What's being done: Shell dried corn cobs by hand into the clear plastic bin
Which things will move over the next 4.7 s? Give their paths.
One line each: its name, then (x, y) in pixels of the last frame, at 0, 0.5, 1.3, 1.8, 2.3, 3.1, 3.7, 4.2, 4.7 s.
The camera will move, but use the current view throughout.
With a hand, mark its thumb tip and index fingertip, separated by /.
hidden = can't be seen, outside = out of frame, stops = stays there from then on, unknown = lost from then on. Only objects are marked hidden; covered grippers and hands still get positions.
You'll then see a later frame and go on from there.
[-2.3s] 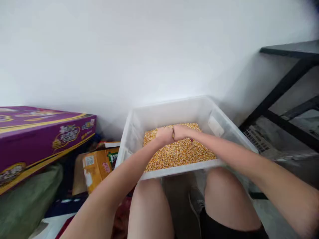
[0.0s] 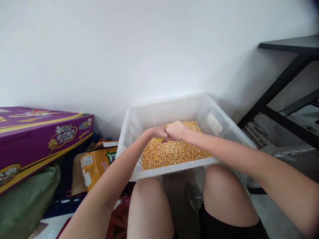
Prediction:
dried yellow corn cob: (166, 135) (174, 131) (174, 125) (180, 132) (169, 131) (173, 131) (172, 130) (169, 127) (167, 130)
left hand: (166, 143)/(166, 142) (176, 135)/(172, 131) (170, 134)/(170, 118) (176, 127)/(177, 125) (167, 139)/(165, 137) (166, 133)/(167, 130) (165, 130)/(167, 126) (168, 133)/(167, 132) (167, 138)/(166, 137)
right hand: (168, 137)/(170, 134) (177, 138)/(179, 138) (179, 133)/(182, 132) (179, 139)/(181, 139) (172, 134)/(171, 131) (180, 134)/(178, 130) (178, 136)/(172, 128) (172, 130)/(173, 128) (170, 132)/(169, 130)

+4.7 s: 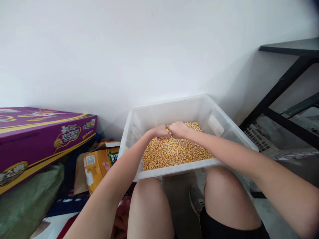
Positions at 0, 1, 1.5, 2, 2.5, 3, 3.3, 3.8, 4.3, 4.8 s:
dried yellow corn cob: (168, 131) (173, 127) (180, 121) (172, 123) (174, 126) (171, 129) (165, 134) (176, 132) (168, 134) (166, 131)
left hand: (169, 139)/(168, 138) (165, 130)/(169, 125) (158, 128)/(161, 121) (163, 127)/(164, 123) (168, 124)/(170, 122) (168, 133)/(168, 131) (169, 143)/(166, 143) (176, 132)/(174, 131) (168, 142)/(166, 143) (166, 137)/(163, 135)
right hand: (172, 134)/(170, 131) (176, 136)/(174, 132) (180, 128)/(183, 128) (179, 125)/(180, 120) (175, 138)/(180, 135) (175, 133)/(174, 132) (169, 134)/(168, 134) (176, 140)/(183, 139) (171, 138)/(171, 137) (180, 136)/(180, 131)

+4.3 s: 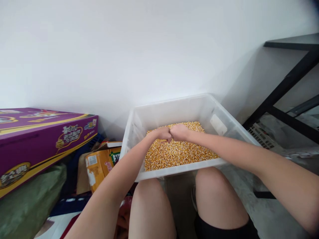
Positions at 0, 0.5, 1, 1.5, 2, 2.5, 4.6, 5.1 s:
dried yellow corn cob: (170, 133) (168, 130) (172, 129) (168, 135) (169, 125) (168, 134) (167, 130) (167, 133)
left hand: (170, 142)/(168, 142) (167, 137)/(165, 135) (171, 131)/(170, 127) (172, 140)/(171, 141) (172, 125)/(172, 125) (169, 140)/(171, 139) unknown
right hand: (173, 137)/(173, 136) (181, 136)/(181, 130) (181, 133)/(174, 128) (174, 134)/(171, 131) (176, 133)/(177, 130) (175, 136)/(173, 132) (173, 134)/(174, 131) (174, 139)/(176, 138)

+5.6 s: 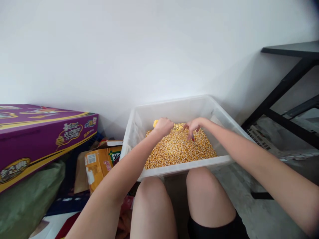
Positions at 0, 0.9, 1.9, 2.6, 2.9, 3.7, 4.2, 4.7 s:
dried yellow corn cob: (164, 125) (171, 124) (169, 126) (169, 126) (167, 127) (170, 126) stops
left hand: (170, 129)/(170, 129) (172, 126)/(169, 125) (173, 129)/(170, 128) (172, 129)/(170, 128) (170, 130)/(166, 129) (173, 122)/(174, 124) (179, 124)/(174, 127) (179, 121)/(176, 126)
right hand: (189, 139)/(182, 131) (182, 116)/(181, 121) (174, 122)/(177, 123) (174, 124)/(175, 125) (178, 124)/(182, 126) (177, 121)/(177, 124) (177, 119)/(179, 123) (175, 121)/(178, 123)

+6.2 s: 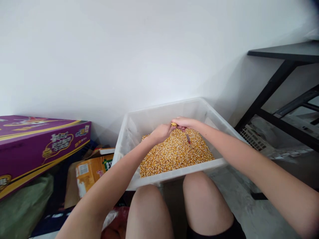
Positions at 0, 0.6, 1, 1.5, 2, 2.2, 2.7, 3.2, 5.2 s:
left hand: (176, 127)/(173, 130) (176, 129)/(170, 131) (173, 126)/(173, 132) (173, 124)/(172, 132) (172, 124)/(173, 129) (172, 123)/(175, 127) (170, 123)/(172, 128) (170, 127)/(166, 128) (173, 138)/(169, 137)
right hand: (172, 123)/(175, 128) (173, 126)/(174, 128) (172, 124)/(172, 127) (171, 124)/(172, 127) (171, 121)/(172, 127) (171, 121)/(174, 127) (169, 120)/(172, 127) (171, 116)/(174, 122) (172, 143)/(174, 142)

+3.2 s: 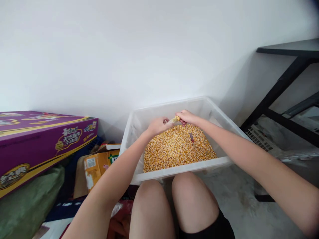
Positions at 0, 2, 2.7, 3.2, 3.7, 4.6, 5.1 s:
dried yellow corn cob: (168, 124) (165, 129) (166, 126) (162, 130) (162, 135) (165, 125) (164, 125)
left hand: (174, 124)/(170, 125) (176, 136)/(172, 134) (175, 129)/(174, 128) (171, 132)/(169, 133) (168, 137)/(167, 138) (172, 125)/(172, 124) (172, 125)/(172, 124)
right hand: (175, 114)/(178, 119) (175, 141)/(177, 139) (177, 135)/(178, 136) (174, 136)/(175, 136) (168, 133)/(169, 132) (177, 121)/(178, 124) (173, 119)/(177, 122)

